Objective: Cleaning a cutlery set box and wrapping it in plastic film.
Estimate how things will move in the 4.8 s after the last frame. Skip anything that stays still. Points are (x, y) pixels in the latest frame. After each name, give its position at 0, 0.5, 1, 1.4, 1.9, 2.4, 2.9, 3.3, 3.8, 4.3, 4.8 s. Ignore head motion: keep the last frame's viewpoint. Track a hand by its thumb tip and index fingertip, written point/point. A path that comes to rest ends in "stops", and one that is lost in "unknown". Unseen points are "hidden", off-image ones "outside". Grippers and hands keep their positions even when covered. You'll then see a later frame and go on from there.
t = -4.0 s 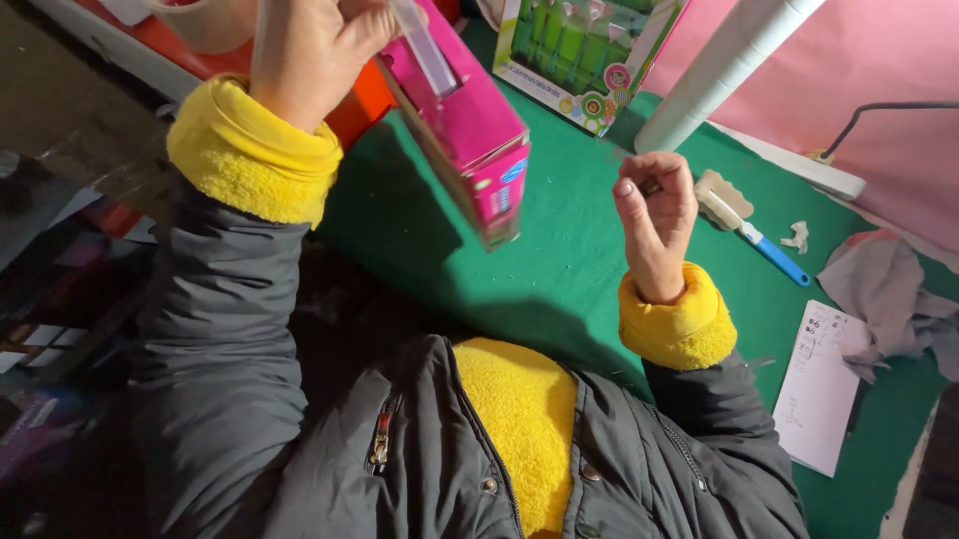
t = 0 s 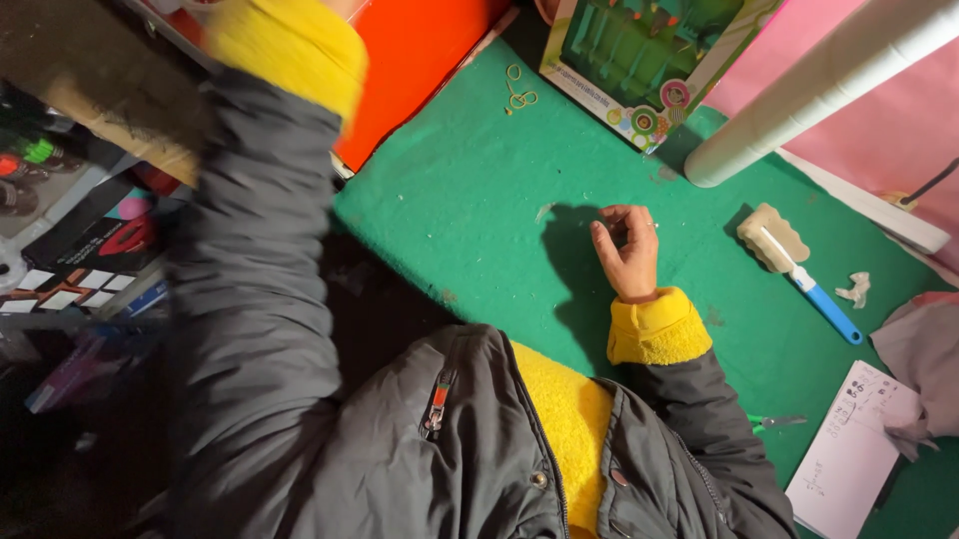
green cutlery set box: (652, 48) (652, 48) (652, 48) (652, 48) (632, 66) (625, 80) (605, 192) (557, 227) (547, 226) (544, 223) (540, 223)
right hand: (595, 225)/(605, 217) (588, 220)/(598, 211) (588, 222)/(599, 213) (618, 198)/(633, 210) (668, 84)/(729, 57) (658, 116)/(688, 99) (670, 220)/(668, 217) (640, 240)/(621, 242) (640, 241)/(616, 247) (638, 239)/(612, 244) (618, 244)/(614, 233)

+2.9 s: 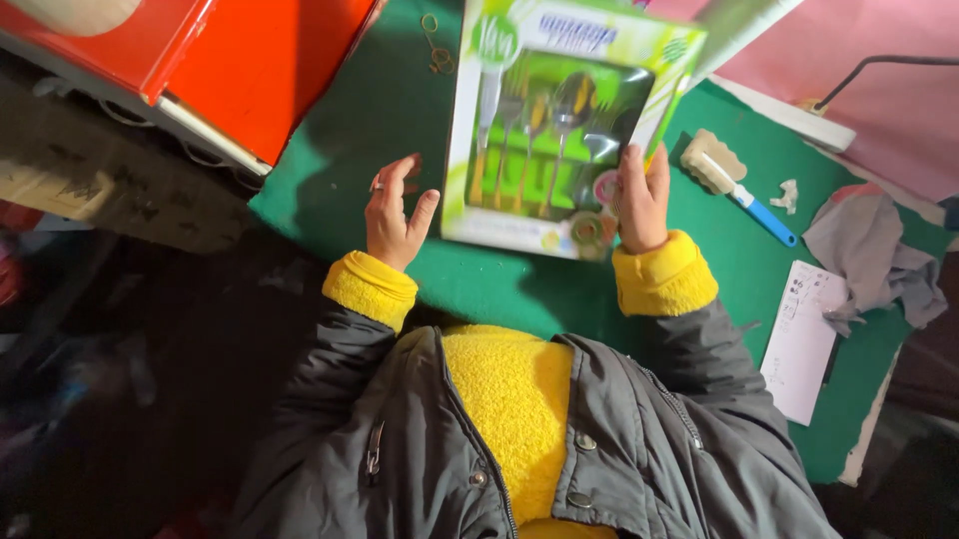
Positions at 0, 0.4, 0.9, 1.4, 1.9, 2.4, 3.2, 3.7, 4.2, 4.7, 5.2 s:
green cutlery set box: (562, 132) (515, 180) (505, 179) (501, 176) (497, 177) (494, 180) (498, 185) (487, 183) stops
sponge brush with blue handle: (736, 189) (736, 189) (736, 189) (736, 189) (736, 189) (736, 189) (552, 244) (502, 230) (499, 190) (506, 152) (494, 205)
left hand: (437, 191)/(416, 159) (425, 212)/(423, 169) (419, 210)/(416, 173) (416, 206)/(412, 171) (418, 208)/(408, 173) (411, 220)/(405, 193) (453, 319)/(419, 201) (454, 312)/(413, 203) (451, 305)/(414, 201) stops
right hand: (632, 152)/(629, 148) (604, 178)/(584, 182) (603, 179)/(580, 188) (601, 177)/(575, 186) (582, 185)/(576, 174) (724, 191)/(740, 159) (573, 269)/(539, 237) (500, 247)/(465, 248) (505, 201)/(465, 193) (502, 156)/(477, 148) (484, 215)/(459, 209)

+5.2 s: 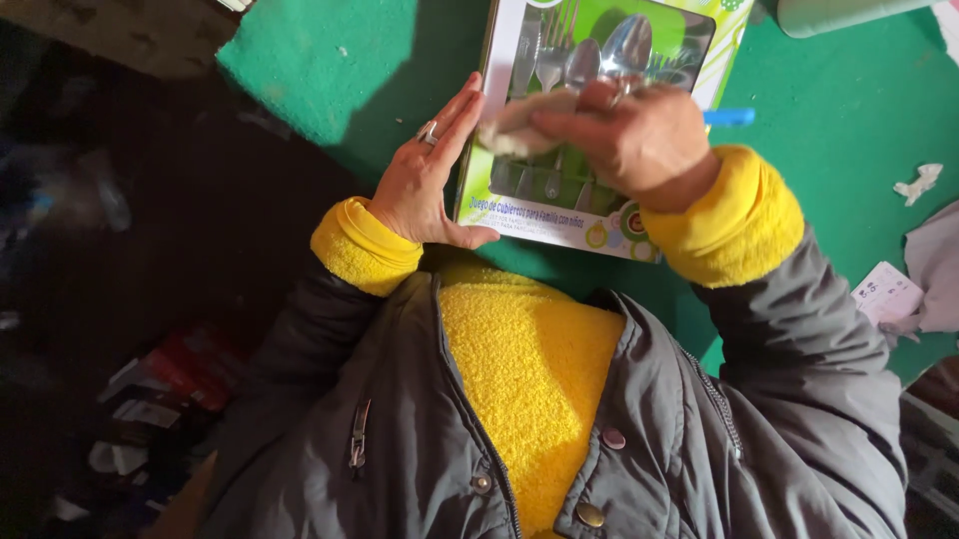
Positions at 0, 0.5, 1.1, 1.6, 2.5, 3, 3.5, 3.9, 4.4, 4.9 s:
green cutlery set box: (596, 108) (593, 106) (596, 109) (593, 108) (592, 107) (598, 102) (601, 100) (598, 95) (597, 80) (599, 91)
sponge brush with blue handle: (592, 123) (674, 87) (772, 43) stops
left hand: (498, 234)/(478, 92) (497, 225)/(473, 86) (501, 227)/(478, 91) (501, 229)/(478, 94) (501, 230)/(475, 90) (504, 221)/(481, 84) (508, 219)/(481, 85) (508, 220)/(480, 81) (502, 218)/(475, 83) (490, 208)/(463, 77)
right hand: (570, 129)/(540, 115) (782, 32)/outside (549, 79)/(557, 37) (532, 73)/(548, 48) (554, 27)/(553, 25) (504, 245)/(480, 178) (587, 265)/(602, 160) (622, 151)/(682, 39) (582, 87)/outside unknown

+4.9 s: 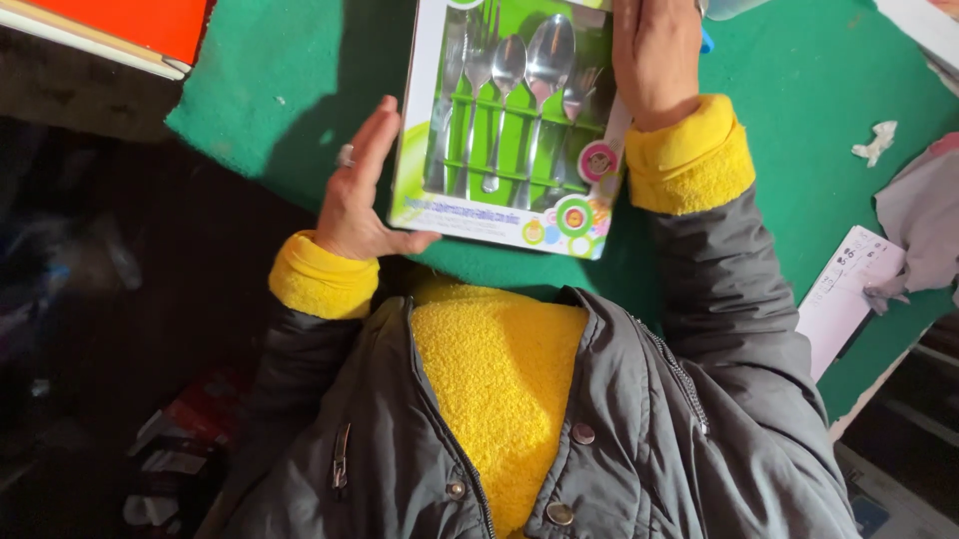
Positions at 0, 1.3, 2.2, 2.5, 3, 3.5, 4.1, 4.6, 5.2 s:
green cutlery set box: (520, 105) (500, 118) (498, 112) stops
sponge brush with blue handle: (704, 39) (675, 158) (666, 138) (603, 159) (550, 222) (606, 82) (489, 128) (566, 59) (500, 121)
left hand: (438, 230)/(385, 112) (439, 239)/(351, 93) (436, 226)/(372, 122) (437, 224)/(370, 116) (437, 221)/(370, 113) (434, 227)/(354, 112) (433, 232)/(312, 100) (433, 227)/(321, 98) (432, 224)/(322, 96)

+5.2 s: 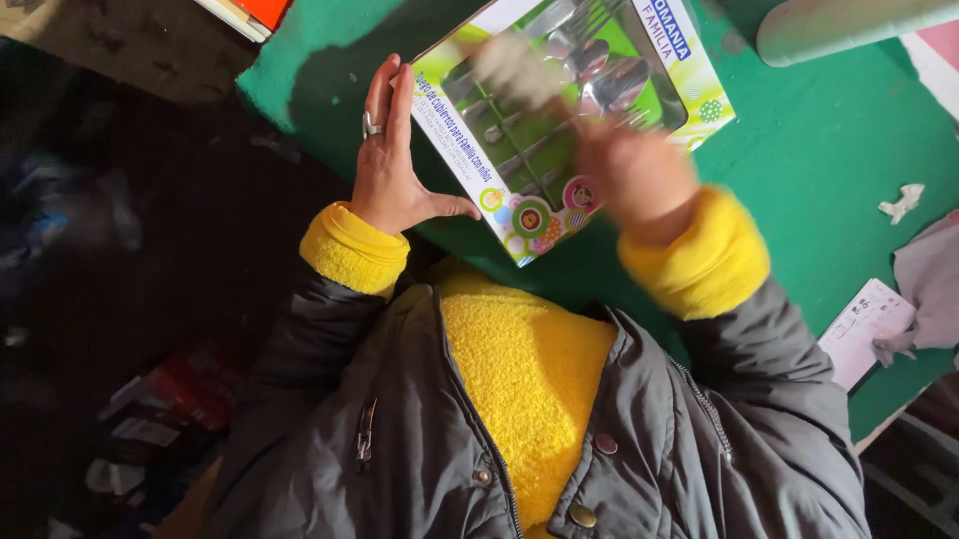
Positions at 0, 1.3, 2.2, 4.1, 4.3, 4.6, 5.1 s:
green cutlery set box: (562, 102) (567, 87) (590, 106) outside stops
sponge brush with blue handle: (566, 112) (868, 172) (838, 208) stops
left hand: (478, 209)/(402, 67) (478, 192)/(399, 46) (481, 147)/(452, 116) unknown
right hand: (584, 154)/(560, 98) (836, 218)/(882, 159) (641, 197)/(645, 176) (686, 51)/outside (684, 73)/(822, 7) (688, 87)/(822, 22) (688, 103)/(824, 29)

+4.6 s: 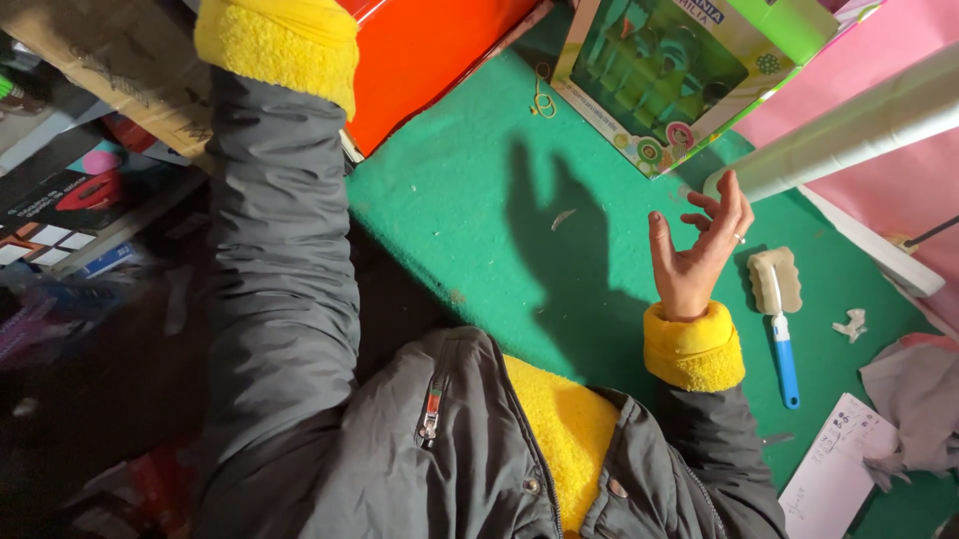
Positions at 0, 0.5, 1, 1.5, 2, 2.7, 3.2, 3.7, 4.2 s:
pink cutlery set box: hidden hidden (523, 157) (564, 241) (586, 243) (577, 249) (577, 246) (570, 249) (578, 249)
sponge brush with blue handle: (778, 319) (778, 319) (778, 319) (778, 319) (768, 297) (682, 246) (686, 254) (650, 217) (571, 255)
left hand: (333, 35)/(321, 32) (348, 2)/outside (427, 103)/(381, 29) (548, 174)/(541, 157) (535, 288)/(532, 226) (522, 335)/(539, 275) (523, 330)/(536, 271) (503, 321)/(479, 221) (498, 319)/(475, 224)
right hand: (652, 215)/(728, 177) (653, 224)/(729, 180) (660, 295)/(723, 218) (669, 321)/(706, 271) (757, 310)/(770, 291) (674, 249)/(667, 219) (677, 264)/(659, 243) (641, 238)/(628, 210) (582, 266)/(571, 239)

